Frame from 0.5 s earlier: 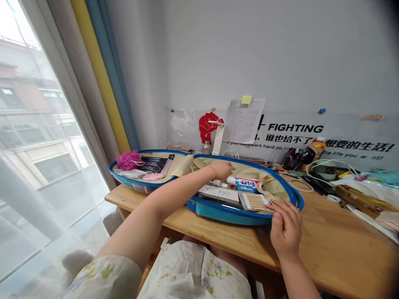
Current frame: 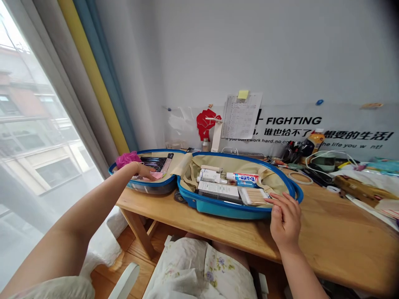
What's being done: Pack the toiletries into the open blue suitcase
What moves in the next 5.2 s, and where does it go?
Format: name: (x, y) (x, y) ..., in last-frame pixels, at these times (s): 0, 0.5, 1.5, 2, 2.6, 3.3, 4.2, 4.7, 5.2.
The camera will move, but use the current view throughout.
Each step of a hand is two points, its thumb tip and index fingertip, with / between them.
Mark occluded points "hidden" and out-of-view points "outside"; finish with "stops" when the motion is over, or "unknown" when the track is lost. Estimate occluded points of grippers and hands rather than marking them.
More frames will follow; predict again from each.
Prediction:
pink oval sponge: (155, 174) (155, 169) (212, 191) (208, 191) stops
slim green and pink packet: hidden hidden (156, 177) (156, 177) (157, 176) (211, 179) (208, 183) stops
slim green and pink packet: hidden hidden hidden hidden hidden (154, 177) (154, 177) (155, 175) (175, 156)
left hand: (156, 182)/(157, 173) (156, 171)/(154, 169) (211, 193)/(214, 193) (170, 163)/(172, 164) (154, 176)/(152, 177) (210, 181)/(213, 178) (176, 159)/(181, 159) (154, 180)/(157, 176) (175, 158)/(175, 158)

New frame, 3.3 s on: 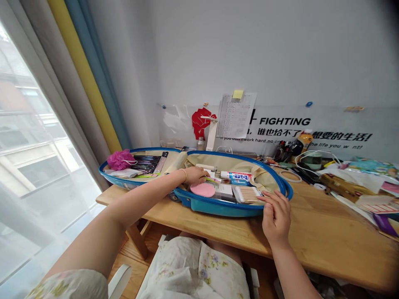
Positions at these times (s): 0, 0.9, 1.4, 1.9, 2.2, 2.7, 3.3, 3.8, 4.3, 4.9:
slim green and pink packet: (146, 175) (146, 175) (149, 174) (169, 154) (208, 172) (210, 182) (203, 180) stops
slim green and pink packet: hidden hidden hidden hidden (150, 175) (150, 175) (150, 174) (153, 172) (204, 167) (210, 183)
left hand: (205, 179)/(208, 177) (170, 157)/(176, 157) (148, 179)/(151, 174) (170, 156)/(170, 157) (203, 176)/(208, 173) (201, 179)/(207, 178) (149, 178)/(153, 175) (156, 173)/(152, 174) (196, 169)/(202, 166) (201, 184)/(206, 180)

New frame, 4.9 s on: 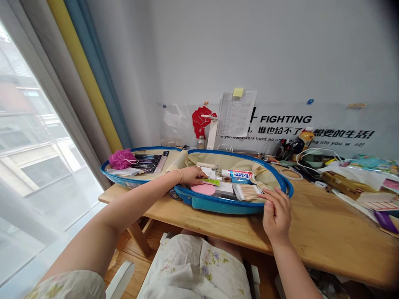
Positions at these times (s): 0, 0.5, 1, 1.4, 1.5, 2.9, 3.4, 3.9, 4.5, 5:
magenta bath pouf: (122, 159) (122, 159) (125, 158) (129, 155) (143, 140) (250, 172) stops
flat white packet: (127, 172) (127, 172) (127, 172) (127, 172) (127, 172) (127, 172) hidden hidden (232, 173) (228, 175)
left hand: (202, 183)/(207, 179) (159, 150)/(159, 143) (133, 164)/(127, 155) (127, 152)/(125, 151) (138, 141)/(138, 138) (212, 159)/(221, 144) unknown

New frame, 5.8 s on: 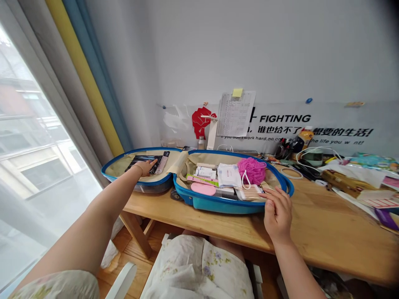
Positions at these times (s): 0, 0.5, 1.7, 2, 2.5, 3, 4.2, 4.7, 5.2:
blue suitcase: (198, 181) (198, 181) (198, 181) (198, 181) (191, 180) (190, 180) (249, 186) stops
pack of dark toothbrushes: (148, 164) (151, 152) (206, 176) (206, 176) (203, 176) (203, 176) (263, 183) (269, 168) (276, 152)
left hand: (149, 175)/(157, 160) (146, 158)/(149, 151) (200, 175)/(202, 167) (202, 175)/(201, 168) (146, 184)/(151, 178) (148, 185)/(152, 185) (203, 196)/(211, 190) (170, 187)/(174, 179) (170, 187)/(174, 179)
right hand: (269, 201)/(258, 196) (269, 201)/(259, 196) (269, 200)/(259, 196) (269, 201)/(259, 196) (254, 202)/(248, 196) (224, 202)/(225, 198) (266, 183)/(272, 183) unknown

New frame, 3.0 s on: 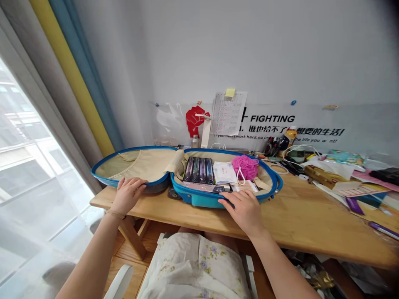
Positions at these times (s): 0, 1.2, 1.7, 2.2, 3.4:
blue suitcase: (188, 178) (244, 181) stops
pack of dark toothbrushes: (199, 174) (255, 179) (261, 165) (267, 149) (179, 165)
left hand: (143, 184)/(147, 184) (200, 194)/(207, 188) (166, 186)/(170, 177) stops
right hand: (221, 198)/(221, 194) (258, 179)/(263, 179) unknown

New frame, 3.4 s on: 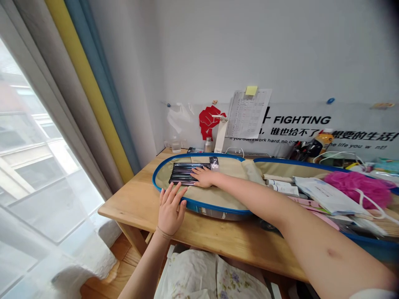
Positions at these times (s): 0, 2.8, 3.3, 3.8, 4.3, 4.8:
magenta bath pouf: (358, 189) (358, 189) (358, 189) (343, 189) (234, 146) (164, 173)
flat white packet: (326, 195) hidden (183, 190) stops
left hand: (182, 199)/(187, 187) (181, 206)/(181, 189) (179, 202)/(178, 186) stops

